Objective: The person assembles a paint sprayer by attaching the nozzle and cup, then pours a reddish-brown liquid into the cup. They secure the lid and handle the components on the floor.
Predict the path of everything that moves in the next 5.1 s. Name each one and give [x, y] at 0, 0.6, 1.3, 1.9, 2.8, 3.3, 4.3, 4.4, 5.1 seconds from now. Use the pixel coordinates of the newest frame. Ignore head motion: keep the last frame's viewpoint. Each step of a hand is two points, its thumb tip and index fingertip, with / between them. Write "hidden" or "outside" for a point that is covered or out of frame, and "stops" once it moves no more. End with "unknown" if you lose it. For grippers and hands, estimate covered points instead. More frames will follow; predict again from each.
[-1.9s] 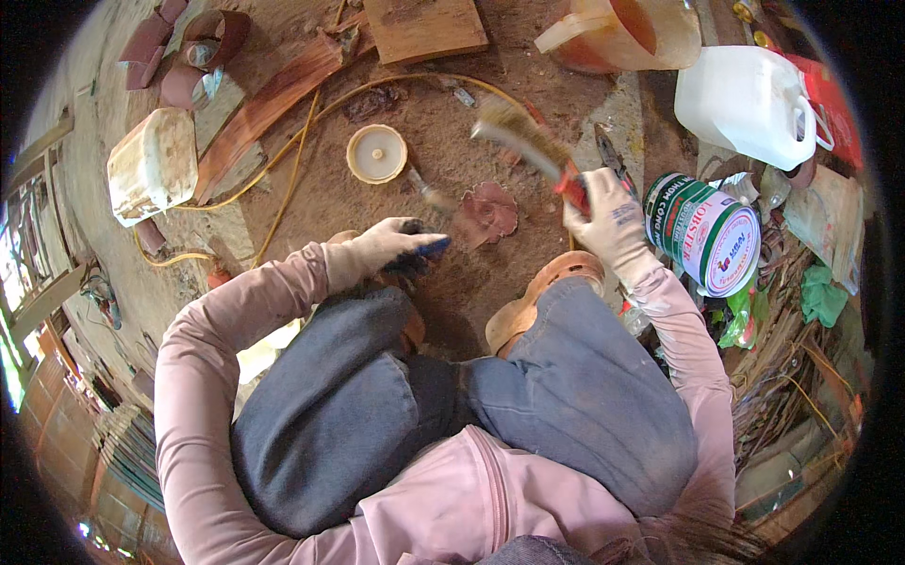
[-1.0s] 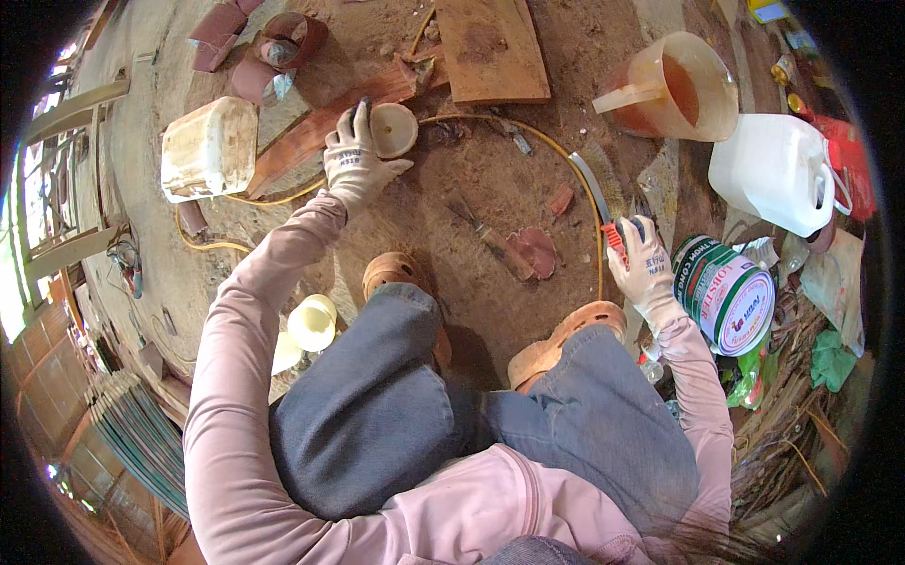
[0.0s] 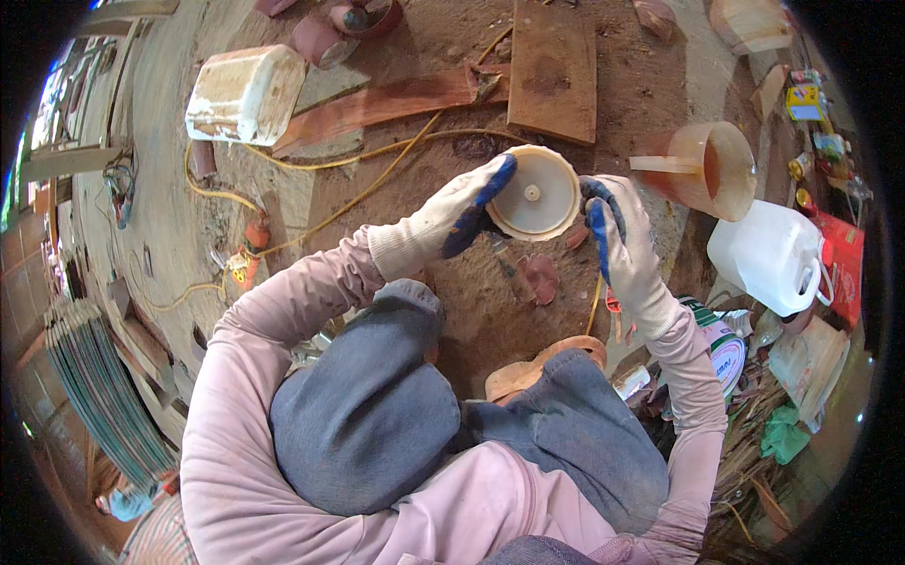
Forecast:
round cream cup lid: [532, 194] [463, 293] [447, 244] [477, 210] [523, 210] [553, 216] [581, 193] [581, 194] [553, 213]
spray gun with cream cup: [258, 322] [258, 322] [258, 322] [258, 322] [258, 322] [258, 322] [258, 322] [258, 322] [249, 177]
spray gun with cream cup: [311, 303] [311, 303] [311, 303] [311, 303] [276, 289] [239, 253] [337, 289] stops
left hand: [500, 161]/[526, 161] [443, 304]/[424, 259] [332, 312]/[292, 323] [298, 332]/[295, 328] [297, 309]/[293, 300] [258, 251]/[287, 231] [364, 324]/[358, 320] [363, 323]/[358, 319] [254, 220]/[268, 201]
right hand: [593, 205]/[586, 179] [470, 252]/[438, 275] [444, 296]/[411, 208] [468, 252]/[447, 173] [516, 212]/[501, 162] [554, 224]/[535, 171] [551, 241]/[610, 143] [553, 242]/[611, 145] [538, 246]/[560, 167]

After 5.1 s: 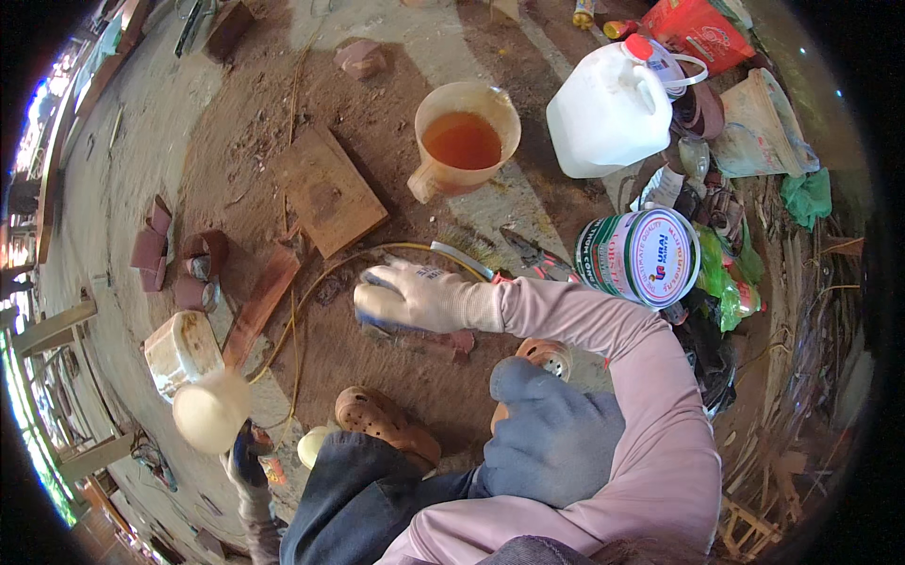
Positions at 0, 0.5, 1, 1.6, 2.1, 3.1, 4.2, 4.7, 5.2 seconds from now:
round cream cup lid: [379, 304] [368, 294] [360, 309] [357, 353] [367, 322] [409, 319] [304, 508] [306, 497] hidden
spray gun with cream cup: [215, 414] [353, 306] [367, 329] [350, 362] [362, 340] [381, 324] [313, 497] [318, 491] hidden
left hand: [240, 436]/[242, 419] [336, 352]/[334, 315] [332, 350]/[321, 310] [314, 365]/[315, 313] [332, 377]/[318, 330] [368, 342]/[347, 304] [343, 498]/[338, 496] [348, 492]/[358, 490] [258, 384]/[244, 357]
right hand: [372, 342]/[346, 277] [395, 370]/[348, 300] [385, 377]/[332, 312] [411, 411]/[364, 403] [390, 397]/[360, 346] [438, 340]/[405, 267] [515, 316]/[498, 283] [587, 355]/[590, 321] [596, 379]/[610, 355]

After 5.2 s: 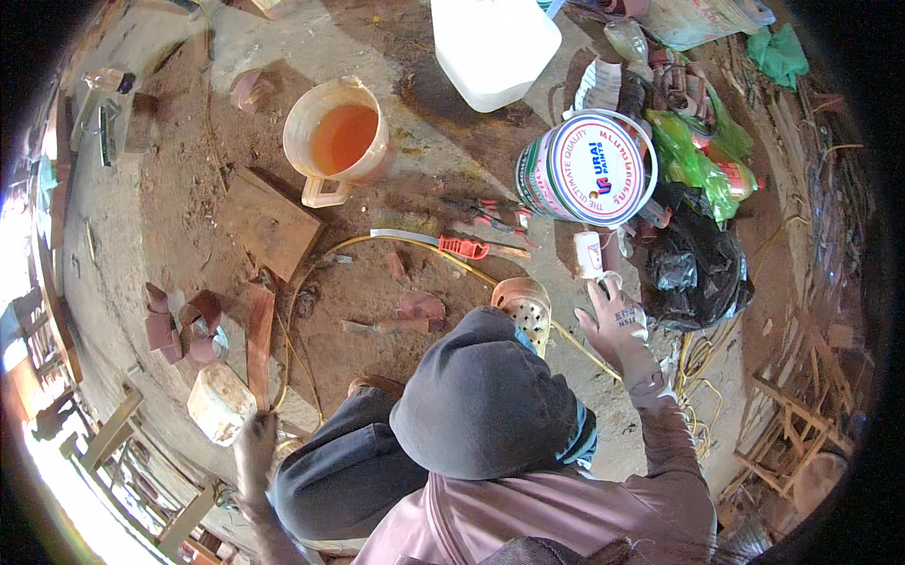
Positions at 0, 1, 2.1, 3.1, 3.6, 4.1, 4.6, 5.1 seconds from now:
translucent plastic pitcher: [337, 136] [352, 167] [359, 170] [340, 151] [336, 144] [354, 154] stops
reddish wooden stirring stick: hidden hidden hidden hidden [546, 250] [379, 164] [392, 142] [409, 151]
left hand: [272, 407]/[256, 389] [365, 226]/[364, 211] [355, 209]/[358, 202] [333, 183]/[345, 178] [336, 194]/[344, 188] [366, 217]/[363, 202] stops
right hand: [578, 312]/[590, 281] [534, 323]/[540, 296] [483, 292]/[491, 279] [519, 256]/[525, 246] [600, 253]/[600, 241] [414, 181]/[406, 162] [419, 131]/[418, 120] [474, 131]/[469, 118]

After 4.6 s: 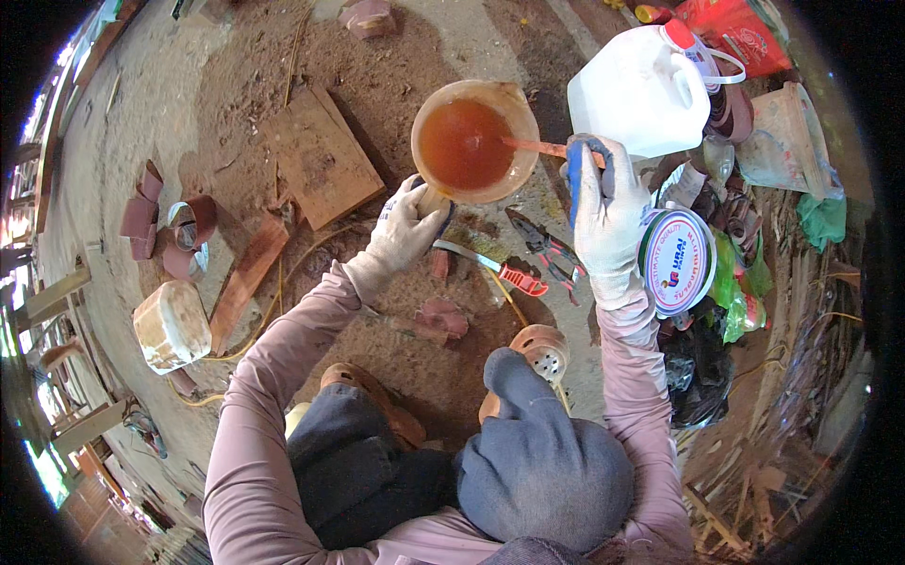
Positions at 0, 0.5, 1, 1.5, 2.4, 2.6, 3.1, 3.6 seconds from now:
translucent plastic pitcher: [474, 141] [472, 137] [472, 138] [474, 142] [471, 117] [467, 112] stops
reddish wooden stirring stick: [544, 148] [570, 169] [551, 201] [480, 201] [507, 191] [512, 187] [540, 181] [545, 161]
round amber-stained lid: hidden hidden hidden hidden [482, 105] [473, 102] [470, 98] [467, 92]
left hand: [447, 211]/[445, 193] [444, 207]/[444, 190] [445, 207]/[444, 190] [444, 213]/[444, 194] [444, 184]/[437, 174] [444, 178]/[444, 173] [449, 191]/[427, 162] [391, 100]/[382, 66]
right hand: [579, 154]/[581, 143] [647, 190]/[643, 174] [618, 215]/[618, 197] [498, 277]/[493, 259] [530, 305]/[530, 301] [536, 306]/[538, 294] [598, 286]/[604, 269] [622, 263]/[617, 248]

